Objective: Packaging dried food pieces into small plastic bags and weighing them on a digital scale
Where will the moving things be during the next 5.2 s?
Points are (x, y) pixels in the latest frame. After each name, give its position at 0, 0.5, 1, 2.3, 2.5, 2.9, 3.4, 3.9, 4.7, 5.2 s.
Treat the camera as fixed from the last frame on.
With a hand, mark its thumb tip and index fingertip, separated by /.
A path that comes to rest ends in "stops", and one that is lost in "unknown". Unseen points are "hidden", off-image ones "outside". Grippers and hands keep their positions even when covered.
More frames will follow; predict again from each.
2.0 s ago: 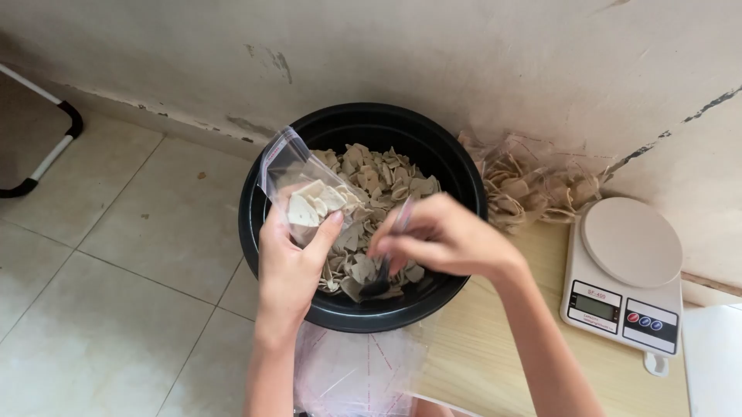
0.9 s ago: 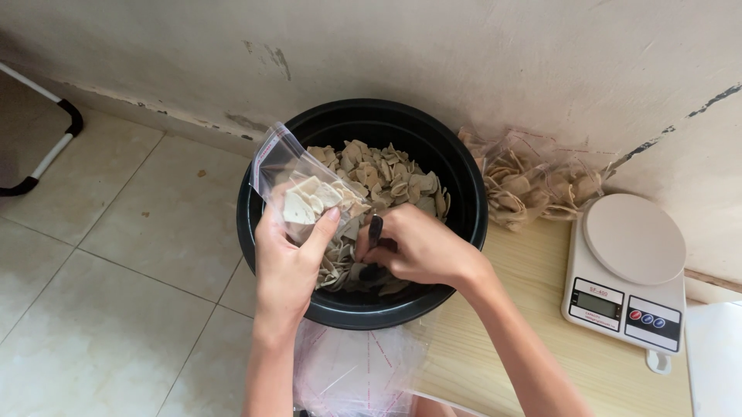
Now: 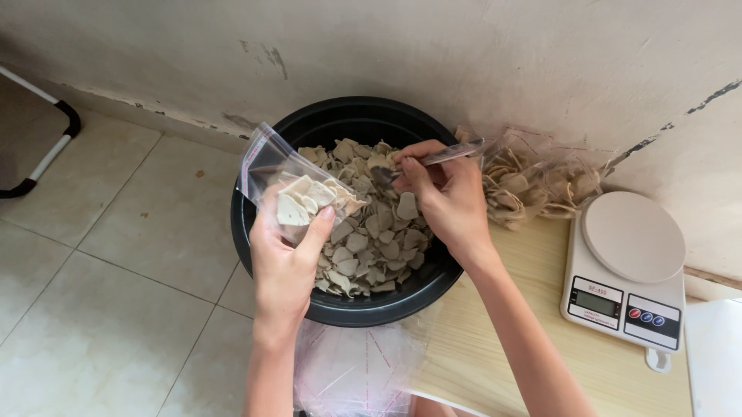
small clear plastic bag of dried chips: (294, 185) (287, 185) (288, 185) (291, 184) (292, 184) (290, 183) (292, 184) (299, 186) (327, 192) (320, 189)
metal spoon: (424, 161) (368, 252) (373, 235) (442, 150) (426, 158) (396, 184) (400, 179) (420, 164) (421, 167) (421, 175)
left hand: (339, 210)/(316, 182) (331, 206)/(308, 183) (334, 206)/(312, 181) (335, 206)/(312, 183) (334, 206)/(313, 183) (334, 207)/(313, 183) (335, 208)/(313, 183) (342, 212)/(316, 184) (367, 231)/(336, 184) (355, 221)/(321, 180)
right hand: (413, 162)/(395, 160) (358, 270)/(352, 269) (367, 247)/(355, 249) (448, 140)/(420, 149) (431, 148)/(406, 159) (397, 171)/(382, 192) (398, 172)/(386, 196) (421, 146)/(400, 170) (420, 162)/(404, 169) (436, 164)/(423, 156)

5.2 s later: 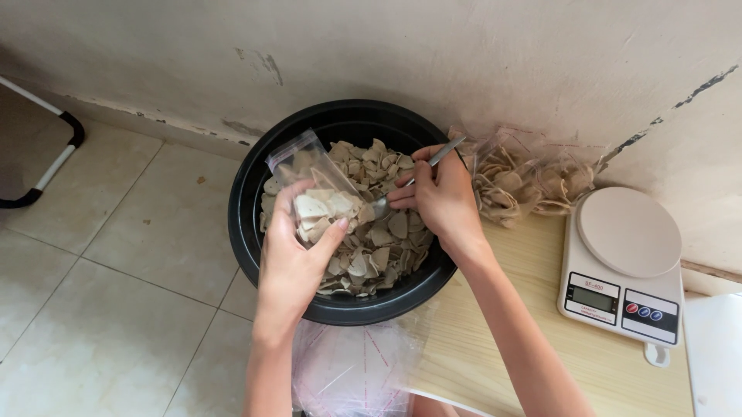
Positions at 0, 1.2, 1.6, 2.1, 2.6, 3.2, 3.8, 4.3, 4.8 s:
small clear plastic bag of dried chips: (315, 191) (300, 190) (297, 189) (292, 187) (294, 187) (295, 187) (294, 187) (301, 188) (311, 196)
metal spoon: (415, 176) (393, 182) (402, 165) (399, 160) (397, 172) (390, 191) (390, 197) (394, 176) (390, 160)
dried chip piece: hidden (383, 232) (383, 232) (383, 232) (383, 232) (359, 233) (352, 238) (343, 203) (333, 164)
left hand: (351, 222)/(317, 183) (336, 212)/(306, 178) (327, 210)/(298, 177) (319, 208)/(290, 174) (320, 209)/(292, 175) (324, 210)/(295, 175) (324, 209)/(294, 174) (335, 211)/(298, 174) (334, 214)/(307, 181)
right hand: (429, 164)/(417, 157) (421, 162)/(419, 157) (435, 145)/(430, 142) (440, 141)/(431, 135) (427, 150)/(416, 149) (418, 163)/(413, 160) (414, 167)/(408, 164) (429, 154)/(426, 149) (430, 152)/(430, 144)

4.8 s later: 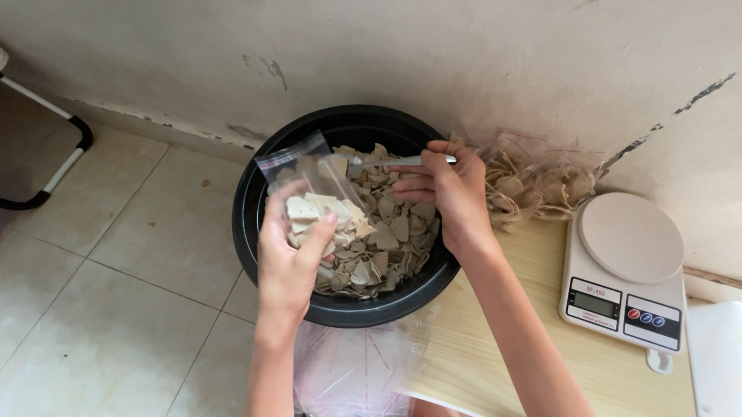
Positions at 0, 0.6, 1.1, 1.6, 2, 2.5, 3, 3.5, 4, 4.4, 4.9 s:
small clear plastic bag of dried chips: (313, 197) (346, 220) (346, 220) (347, 217) (342, 213) (323, 197) (325, 195) (325, 195) (329, 196) stops
metal spoon: (392, 162) (387, 145) (382, 149) (383, 165) (381, 166) (425, 141) (420, 172) stops
dried chip piece: (335, 166) (340, 144) (334, 156) (344, 188) (339, 201) (332, 202) (336, 202) (336, 202) (340, 203) stops
left hand: (336, 215)/(309, 182) (361, 231)/(341, 200) (366, 234)/(346, 202) (362, 228)/(344, 201) (355, 230)/(345, 214) (362, 236)/(333, 193) (365, 237)/(331, 193) (365, 237)/(333, 192) stops
right hand: (431, 155)/(431, 147) (450, 146)/(438, 135) (457, 143)/(442, 132) (444, 144)/(425, 144) (443, 138)/(418, 147) (497, 128)/(469, 131) (467, 139)/(435, 155) stops

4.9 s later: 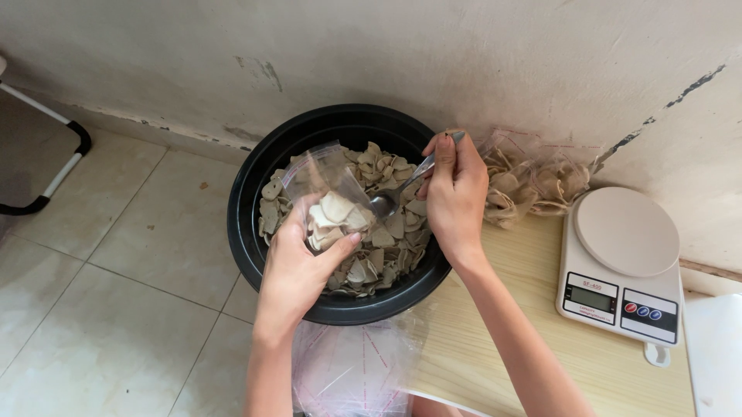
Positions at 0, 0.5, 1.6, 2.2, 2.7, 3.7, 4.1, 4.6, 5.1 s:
small clear plastic bag of dried chips: (328, 199) (330, 201) (332, 200) (333, 200) (333, 200) (333, 200) (333, 200) (328, 199) (308, 189)
metal spoon: (413, 177) (411, 179) (411, 178) (412, 179) (411, 178) (414, 186) (409, 195) (396, 211) (394, 202)
dried chip piece: (336, 207) (339, 209) (342, 208) (342, 208) (342, 209) (342, 208) (342, 208) (336, 206) (321, 196)
dried chip piece: hidden hidden hidden hidden hidden hidden hidden (367, 255) (352, 242)
left hand: (361, 241)/(332, 197) (364, 242)/(334, 197) (364, 243)/(335, 197) (365, 243)/(334, 196) (365, 242)/(335, 197) (366, 243)/(335, 196) (365, 242)/(334, 197) (363, 237)/(331, 194) (338, 219)/(309, 186)
right hand: (456, 140)/(426, 158) (455, 139)/(426, 157) (453, 139)/(424, 157) (454, 139)/(425, 157) (454, 139)/(425, 157) (436, 140)/(417, 167) (437, 144)/(416, 169) (419, 154)/(406, 177) (435, 149)/(413, 160)

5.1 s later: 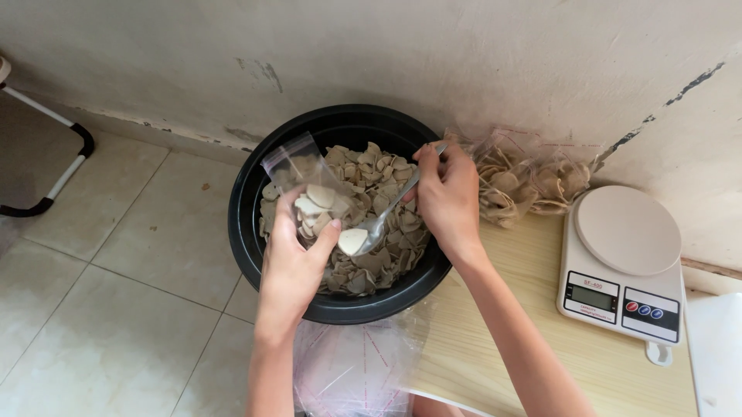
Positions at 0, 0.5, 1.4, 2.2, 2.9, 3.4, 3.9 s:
small clear plastic bag of dried chips: (308, 189) (317, 196) (339, 217) (343, 219) (336, 216) (335, 217) (319, 198)
metal spoon: (394, 202) (401, 191) (402, 155) (382, 170) (369, 176) (368, 175) (381, 143)
dried chip piece: (352, 241) (359, 222) (351, 160) (328, 186) (317, 193) (316, 195) (309, 196)
left hand: (339, 218)/(310, 185) (340, 222)/(313, 187) (342, 222)/(332, 196) (346, 228)/(332, 199) (334, 221)/(330, 201) (336, 221)/(332, 205) (358, 224)/(325, 193)
right hand: (435, 148)/(413, 159) (448, 142)/(422, 149) (463, 131)/(444, 141) (436, 135)/(422, 146) (420, 150)/(397, 157) (422, 149)/(397, 157) (452, 139)/(418, 141)

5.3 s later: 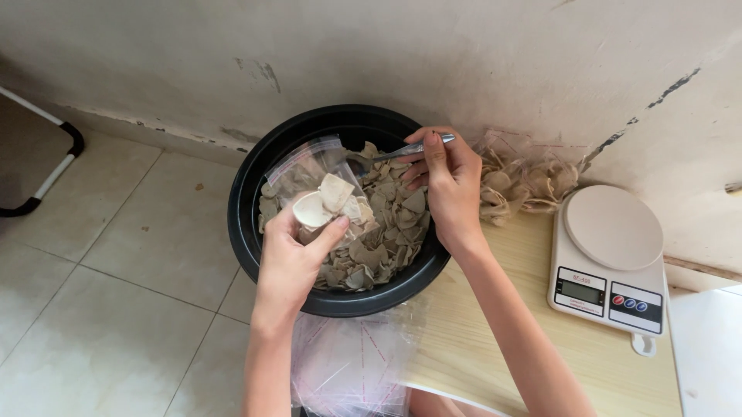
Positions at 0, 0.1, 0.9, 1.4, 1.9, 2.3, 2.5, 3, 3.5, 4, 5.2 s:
small clear plastic bag of dried chips: (321, 193) (324, 194) (321, 189) (311, 189) (287, 174) (284, 177) (286, 178) (267, 169) (318, 185) (330, 202) (335, 187)
metal spoon: (397, 153) (394, 154) (385, 151) (391, 130) (385, 162) (396, 173) (390, 178) (397, 153) (401, 135) (368, 165) (405, 163)
dried chip piece: hidden hidden hidden hidden hidden hidden hidden (338, 167) (335, 130) (316, 197) hidden
left hand: (351, 222)/(339, 197) (352, 224)/(339, 198) (346, 219)/(332, 198) (342, 225)/(313, 182) (319, 203)/(295, 167) (317, 200)/(286, 168) (314, 201)/(281, 169) (306, 201)/(269, 169) (332, 212)/(304, 179) (358, 212)/(317, 186) (356, 219)/(337, 187)
right hand: (438, 130)/(410, 139) (436, 130)/(408, 140) (421, 127)/(396, 140) (422, 128)/(407, 121) (407, 142)/(391, 155) (422, 132)/(396, 152) (430, 128)/(401, 148) (449, 125)/(416, 142) (465, 115)/(426, 129) (424, 137)/(396, 152) (423, 133)/(408, 129)

